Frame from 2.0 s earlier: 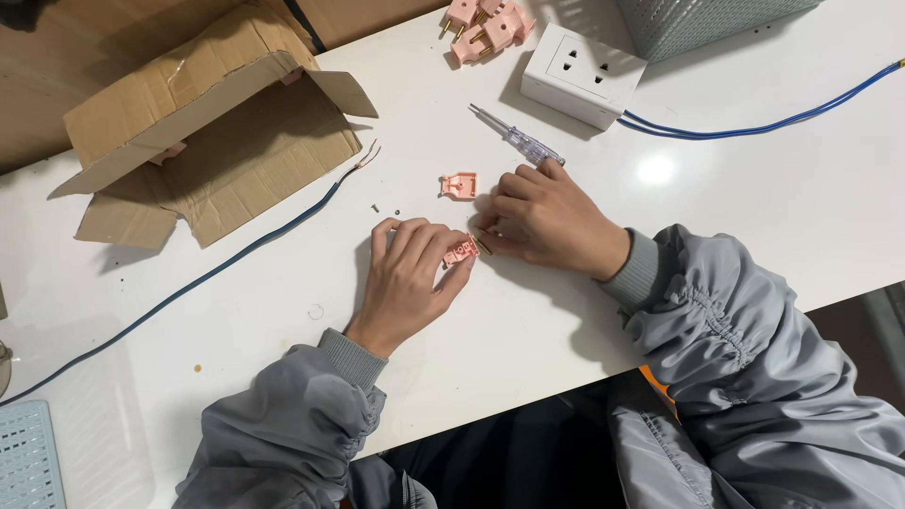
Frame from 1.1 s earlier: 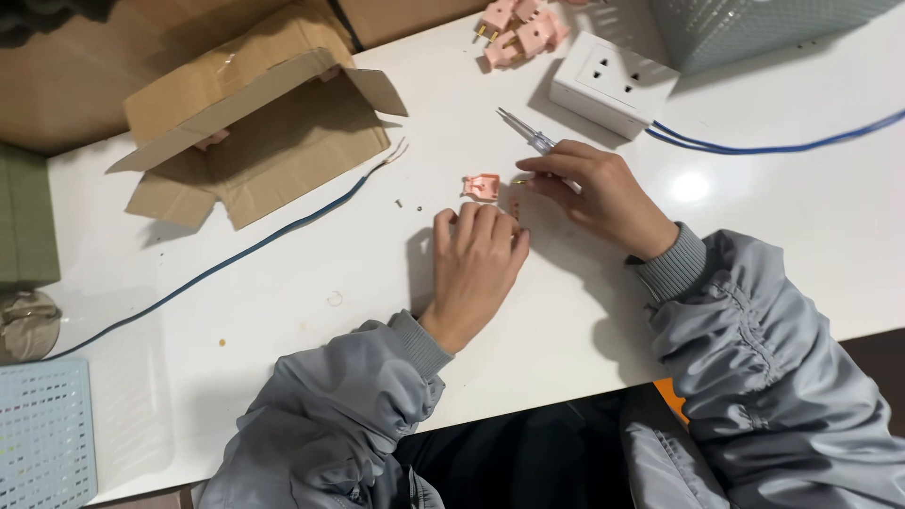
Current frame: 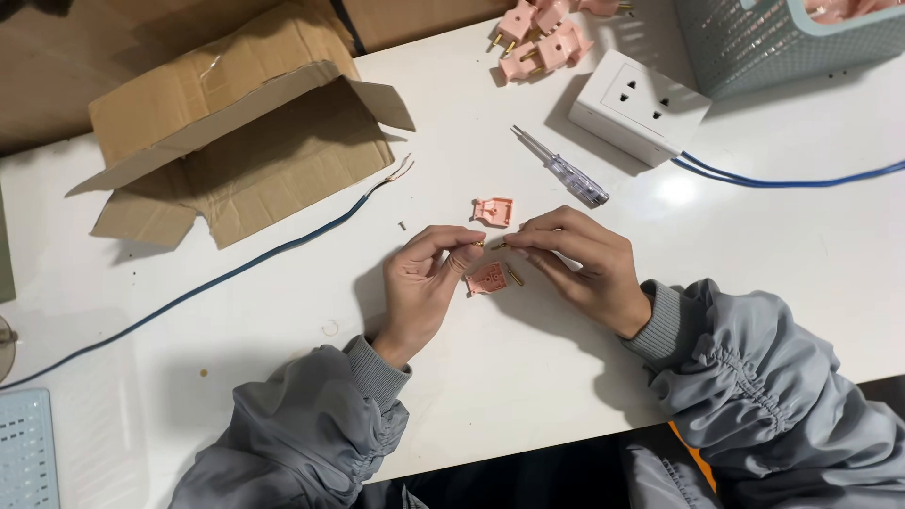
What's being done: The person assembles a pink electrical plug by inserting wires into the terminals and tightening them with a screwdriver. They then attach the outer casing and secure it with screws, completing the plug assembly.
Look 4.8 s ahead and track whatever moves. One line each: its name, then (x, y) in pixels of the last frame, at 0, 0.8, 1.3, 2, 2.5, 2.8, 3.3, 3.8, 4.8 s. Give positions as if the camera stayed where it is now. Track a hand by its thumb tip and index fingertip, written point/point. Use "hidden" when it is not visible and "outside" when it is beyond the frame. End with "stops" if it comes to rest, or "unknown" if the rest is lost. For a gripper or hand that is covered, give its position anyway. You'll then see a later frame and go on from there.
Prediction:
brass plug pin: (499, 245) (496, 250) (514, 251) (495, 264) (495, 265) (498, 265) (501, 265) (504, 264) hidden
brass plug pin: (513, 274) (513, 274) (513, 274) (513, 274) (513, 274) (513, 274) (513, 274) (513, 274) (535, 271)
left hand: (477, 245)/(481, 237) (491, 255)/(491, 238) (500, 266)/(489, 231) (490, 292)/(487, 261) (490, 290)/(489, 263) (489, 291)/(489, 266) (489, 291)/(491, 267) (489, 291)/(484, 251) (512, 262)/(517, 257)
right hand: (519, 246)/(510, 241) (513, 254)/(505, 247) (503, 259)/(502, 250) (507, 264)/(498, 265) (507, 265)/(506, 265) (510, 262)/(505, 265) (514, 265)/(508, 270) (540, 237)/(538, 232) (542, 274)/(548, 266)

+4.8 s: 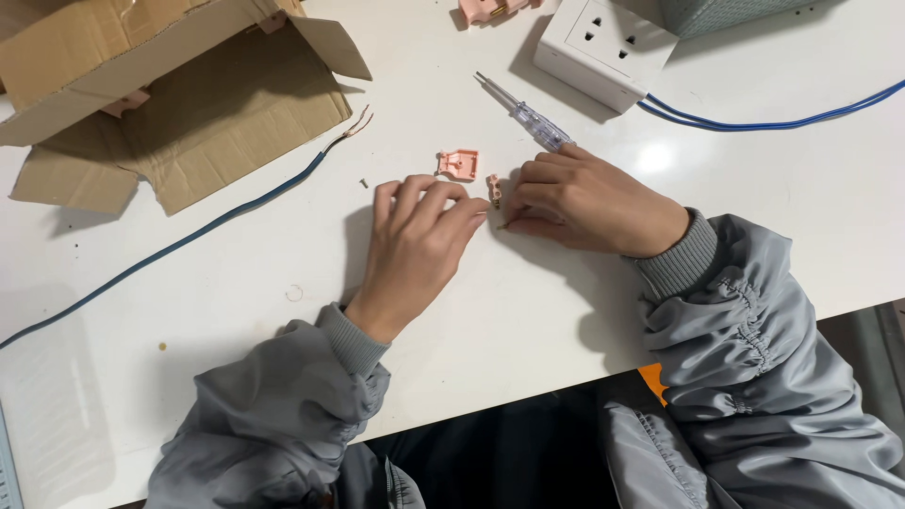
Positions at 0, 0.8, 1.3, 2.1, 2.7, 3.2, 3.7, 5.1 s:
pink plug base half: hidden hidden (454, 229) (444, 230) (437, 230) (438, 221) (436, 220) (435, 228)
brass plug pin: (503, 225) (510, 177) (460, 220) stops
left hand: (478, 214)/(483, 208) (491, 201)/(499, 200) (447, 221)/(457, 218) (458, 224)/(451, 203) (445, 245)/(444, 213) (430, 236)/(438, 228) (429, 236)/(441, 230) (433, 240)/(434, 215)
right hand: (511, 227)/(517, 218) (524, 176)/(510, 170) (467, 220)/(458, 210) (460, 229)/(454, 219) (459, 229)/(454, 224) (467, 227)/(459, 222) (469, 225)/(463, 224) (486, 198)/(489, 162)

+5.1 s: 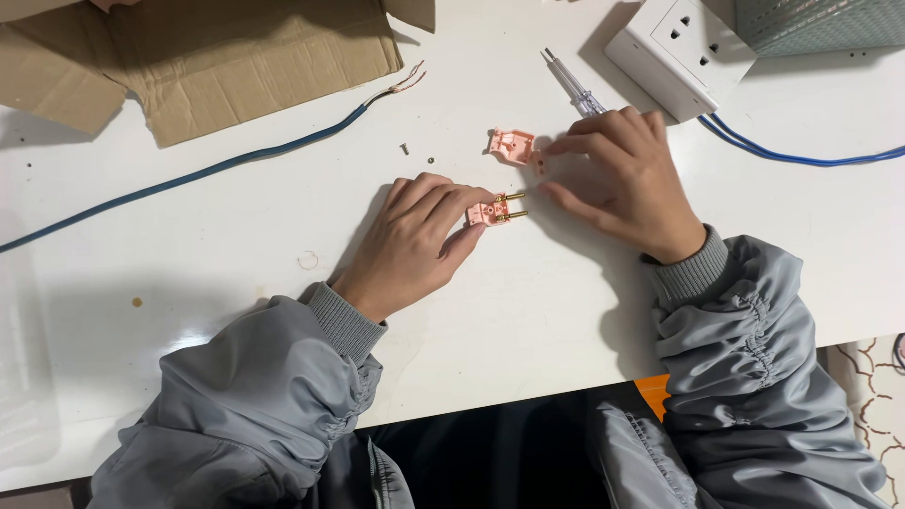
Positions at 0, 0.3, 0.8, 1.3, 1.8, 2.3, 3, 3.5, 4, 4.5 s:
small pink pin retainer: (539, 164) (539, 166) (512, 216) stops
clear-handled tester screwdriver: (584, 100) (584, 100) (584, 100) (584, 100) (592, 108) (592, 111) (595, 179) (567, 201) (560, 203) (553, 212)
left hand: (481, 225)/(491, 198) (480, 224)/(492, 200) (480, 225)/(491, 199) (480, 229)/(492, 199) (508, 231)/(504, 198) (504, 218)/(502, 210) (502, 231)/(496, 210) stops
right hand: (540, 188)/(550, 150) (537, 184)/(545, 151) (509, 233)/(517, 200) (506, 231)/(514, 198) (591, 129)/(604, 99) (599, 126)/(608, 118) (620, 179)/(597, 159) (567, 207)/(561, 188) (558, 213)/(576, 171) (549, 229)/(569, 178)

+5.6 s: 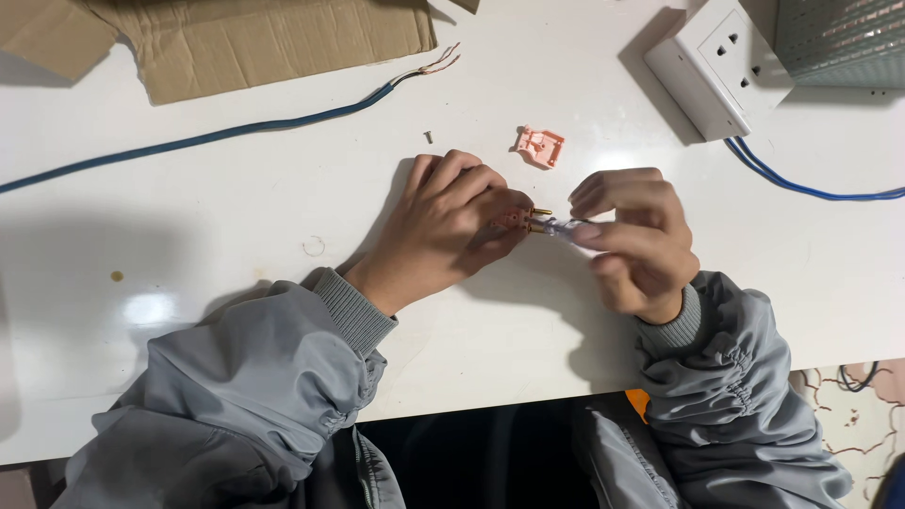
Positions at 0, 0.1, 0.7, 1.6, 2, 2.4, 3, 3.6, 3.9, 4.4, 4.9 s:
clear-handled tester screwdriver: (568, 229) (566, 228) (571, 226) (562, 231) (564, 231) (564, 235) (567, 240) (573, 233) (573, 235) (579, 233) (660, 127)
left hand: (526, 236)/(519, 209) (525, 235)/(520, 210) (521, 223)/(508, 205) (524, 228)/(510, 206) (521, 232)/(505, 207) (523, 232)/(505, 209) (524, 235)/(509, 212) (524, 237)/(513, 212) (525, 239)/(515, 211) (523, 239)/(517, 210) (528, 240)/(525, 190)
right hand: (590, 262)/(579, 241) (611, 262)/(586, 236) (611, 247)/(629, 236) (623, 247)/(606, 241) (630, 259)/(606, 235) (626, 260)/(604, 237) (603, 261)/(605, 248) (603, 261)/(614, 234) (586, 258)/(617, 242) (598, 251)/(620, 226) (730, 134)/(773, 162)

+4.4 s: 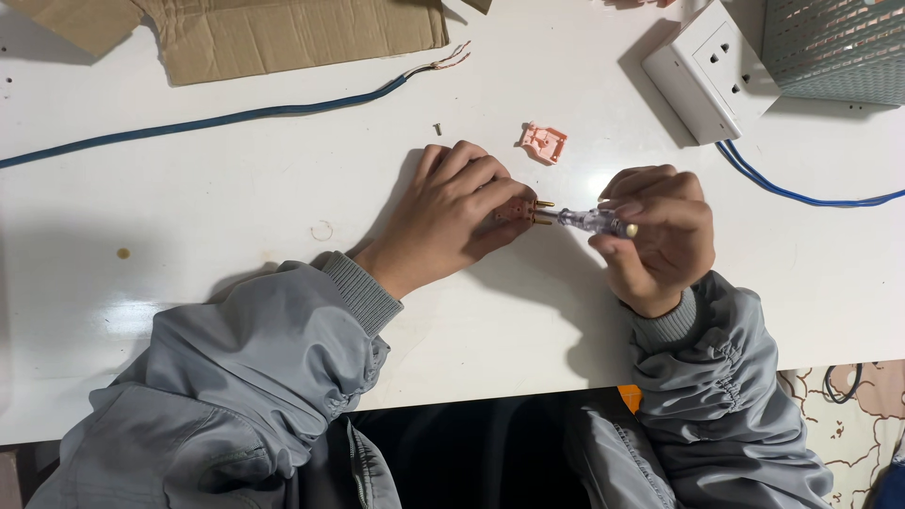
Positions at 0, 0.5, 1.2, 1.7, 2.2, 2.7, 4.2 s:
clear-handled tester screwdriver: (581, 219) (658, 119) (610, 107) (663, 172) (604, 195) (597, 199) (626, 183)
left hand: (526, 228)/(520, 200) (531, 229)/(529, 180) (510, 220)/(505, 208) (508, 212)/(512, 193) (499, 216)/(504, 193) (501, 217)/(504, 195) (518, 250)/(510, 204)
right hand: (599, 236)/(620, 214) (723, 126)/(763, 152) (620, 125)/(623, 108) (721, 172)/(702, 154) (640, 201)/(633, 178) (615, 206)/(634, 175) (694, 172)/(681, 140)

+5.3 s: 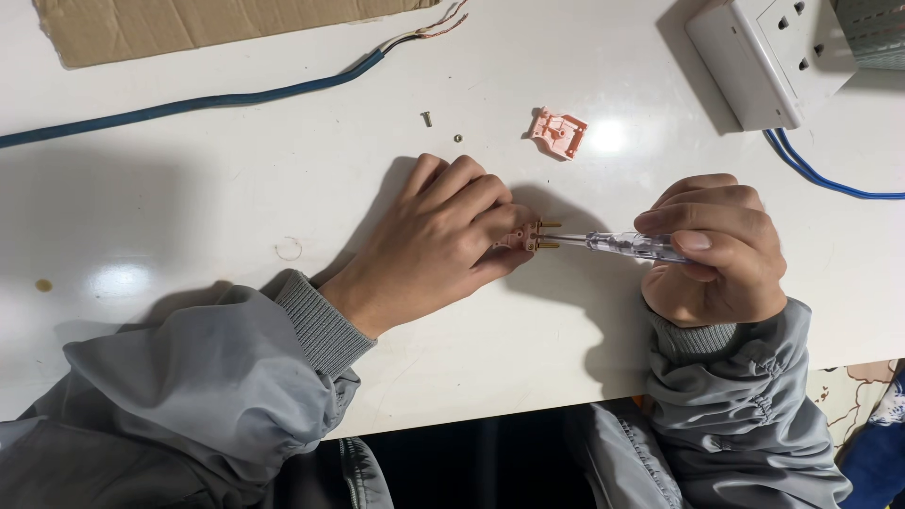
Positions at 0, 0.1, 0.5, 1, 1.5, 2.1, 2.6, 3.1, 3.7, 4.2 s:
pink plug base half: (518, 236) (518, 236) (518, 237) (517, 237) (521, 238) (525, 242) (523, 243) (526, 238) (513, 220) (534, 215)
brass plug pin: (550, 225) (550, 225) (550, 224) (548, 223) (542, 224) (537, 227) (535, 227) (542, 225) (549, 215) (573, 207)
brass plug pin: (547, 246) (547, 246) (546, 246) (543, 246) (539, 245) (534, 247) (533, 248) (539, 247) (545, 235) (568, 229)
small pink pin retainer: (532, 236) (532, 236) (532, 237) (530, 236) (527, 236) hidden hidden hidden (528, 222) (551, 216)
clear-handled tester screwdriver: (615, 245) (615, 243) (607, 254) (601, 263) (606, 262) (600, 262) (594, 267) (594, 272) (693, 60) (633, 46)
left hand: (532, 248)/(516, 225) (531, 251)/(516, 224) (537, 247)/(512, 222) (537, 249)/(508, 224) (523, 241)/(501, 228) (507, 227)/(494, 233) (497, 224)/(493, 232) (492, 226)/(503, 226) (526, 236)/(535, 193) (525, 237)/(550, 186)
right hand: (707, 245)/(685, 238) (706, 241)/(685, 240) (665, 254)/(658, 264) (639, 300)/(643, 286) (633, 278)/(651, 295) (674, 316)/(676, 279) (643, 331)/(669, 289) (634, 314)/(682, 278) (713, 104)/(735, 114) (600, 130)/(625, 82)

